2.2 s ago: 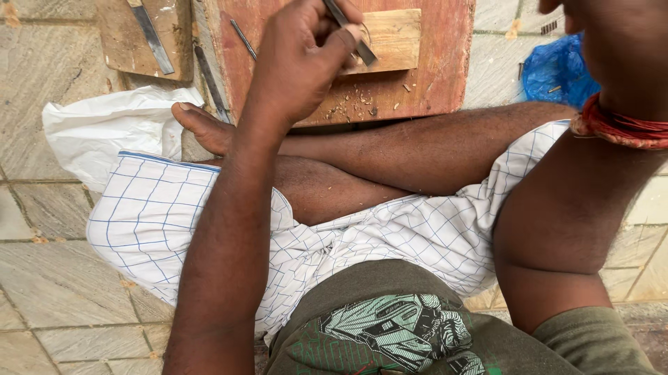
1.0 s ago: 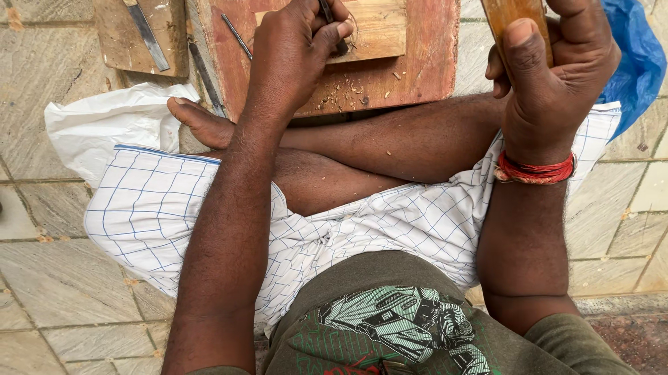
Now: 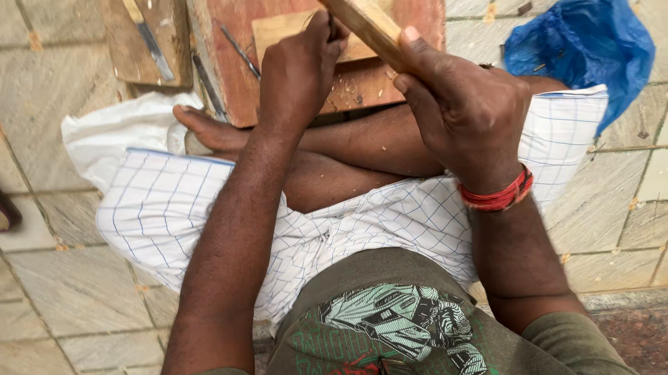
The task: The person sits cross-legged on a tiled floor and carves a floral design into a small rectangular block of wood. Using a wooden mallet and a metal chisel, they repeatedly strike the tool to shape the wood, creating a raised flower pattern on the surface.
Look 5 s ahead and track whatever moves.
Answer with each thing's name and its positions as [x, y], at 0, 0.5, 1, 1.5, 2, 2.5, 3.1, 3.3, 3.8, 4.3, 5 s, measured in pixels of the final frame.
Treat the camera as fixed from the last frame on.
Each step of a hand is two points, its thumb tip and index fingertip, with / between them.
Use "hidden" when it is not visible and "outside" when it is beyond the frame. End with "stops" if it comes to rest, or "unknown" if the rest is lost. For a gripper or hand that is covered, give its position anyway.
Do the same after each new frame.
slim metal carving chisel: [333, 25] [317, 27] [302, 29] [300, 30] [281, 27] [311, 26] [299, 18] [308, 29] [303, 37] [298, 37] [291, 36]
wooden stick mallet: [367, 26] [495, 17] [490, 22] [486, 19] [490, 20] [490, 19] [485, 19] [480, 20] [478, 23] [476, 21] [467, 20]
left hand: [344, 40]/[335, 33] [301, 38]/[307, 35] [323, 37]/[327, 34] [323, 43]/[329, 37] [280, 44]/[287, 42] [310, 42]/[309, 43] [318, 38]/[318, 28] [326, 44]/[323, 37] [322, 51]/[329, 54] [310, 61]/[320, 61] [310, 47]/[314, 47]
right hand: [407, 75]/[424, 43] [491, 26]/outside [491, 17]/outside [491, 19]/outside [492, 23]/outside [489, 19]/outside [482, 21]/outside [481, 21]/outside [480, 25]/outside [474, 29]/outside [464, 28]/outside

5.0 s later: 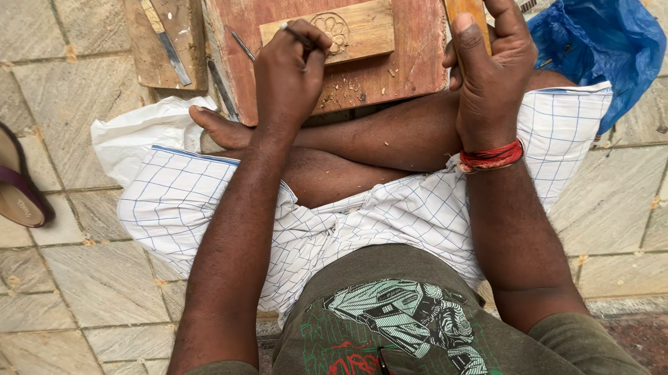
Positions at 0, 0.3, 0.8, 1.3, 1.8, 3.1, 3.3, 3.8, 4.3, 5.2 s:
slim metal carving chisel: [300, 36] [313, 18] [335, 13] [329, 23] [320, 38] [330, 45] [311, 38] [281, 30] [279, 48] [308, 22]
wooden stick mallet: [466, 15] [458, 22] [412, 15] [471, 16] [484, 13] [448, 23] [450, 20] [448, 25] [444, 27] [454, 27]
left hand: [318, 47]/[321, 46] [331, 31]/[326, 25] [336, 35]/[335, 25] [334, 37]/[338, 28] [325, 31]/[323, 27] [326, 41]/[325, 36] [321, 45]/[317, 38] [299, 34]/[293, 29] [302, 38]/[304, 27] [321, 23]/[312, 25]
right hand: [462, 22]/outside [442, 38]/outside [425, 33]/[432, 0] [465, 18]/outside [485, 16]/outside [435, 43]/[458, 6] [439, 41]/[464, 5] [438, 39]/[459, 5] [435, 42]/[455, 2] [440, 37]/outside

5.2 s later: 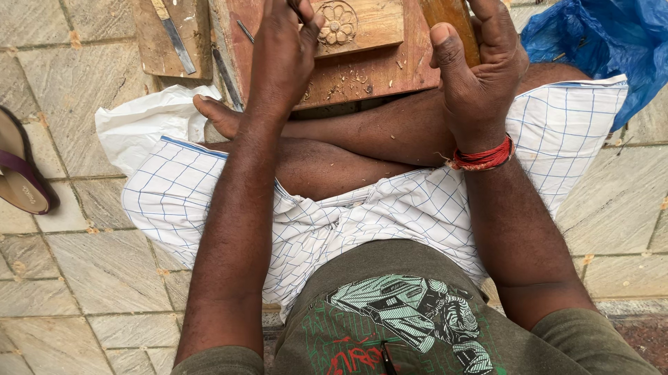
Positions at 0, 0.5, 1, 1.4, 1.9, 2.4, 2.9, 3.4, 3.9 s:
slim metal carving chisel: [303, 12] [315, 11] [312, 13] [252, 16] [253, 76] [255, 95] [257, 88] stops
wooden stick mallet: [449, 19] [436, 25] [451, 20] outside outside outside outside outside outside
left hand: [318, 16]/[309, 18] [329, 20]/[322, 17] [329, 20]/[320, 18] [272, 15]/[255, 4] [275, 73]/[250, 62] [276, 69]/[267, 74] [229, 73]/[227, 73] [240, 71]/[233, 69] [337, 67]/[333, 59]
right hand: [436, 30]/outside [424, 48]/[451, 8] [434, 28]/outside [456, 6]/outside [436, 21]/[450, 4] [434, 44]/[457, 12] [437, 33]/[445, 7] [431, 30]/[435, 7] [338, 89]/[341, 68]

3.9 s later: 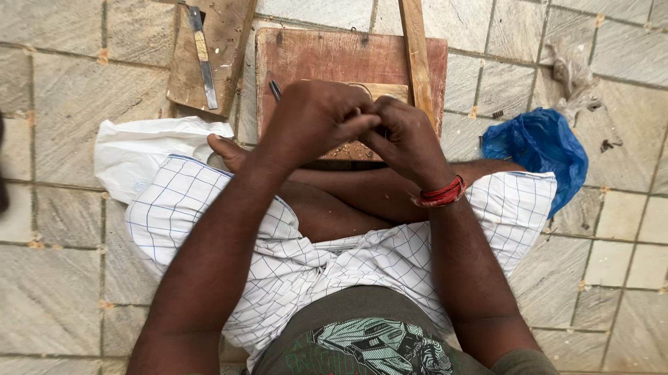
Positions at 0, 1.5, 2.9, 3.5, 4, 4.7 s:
dark flat metal chisel: hidden [367, 96] [374, 82] [375, 92] [373, 89] [379, 88]
left hand: [366, 111]/[363, 106] [301, 89]/[304, 68] [301, 86]/[301, 69] [302, 90]/[301, 70] [302, 86]/[302, 72] [297, 89]/[301, 71]
right hand: [359, 129]/[364, 115] [349, 98]/[361, 102] [360, 77]/[373, 82] [360, 89]/[372, 93] [354, 87]/[366, 92] [359, 89]/[375, 92]

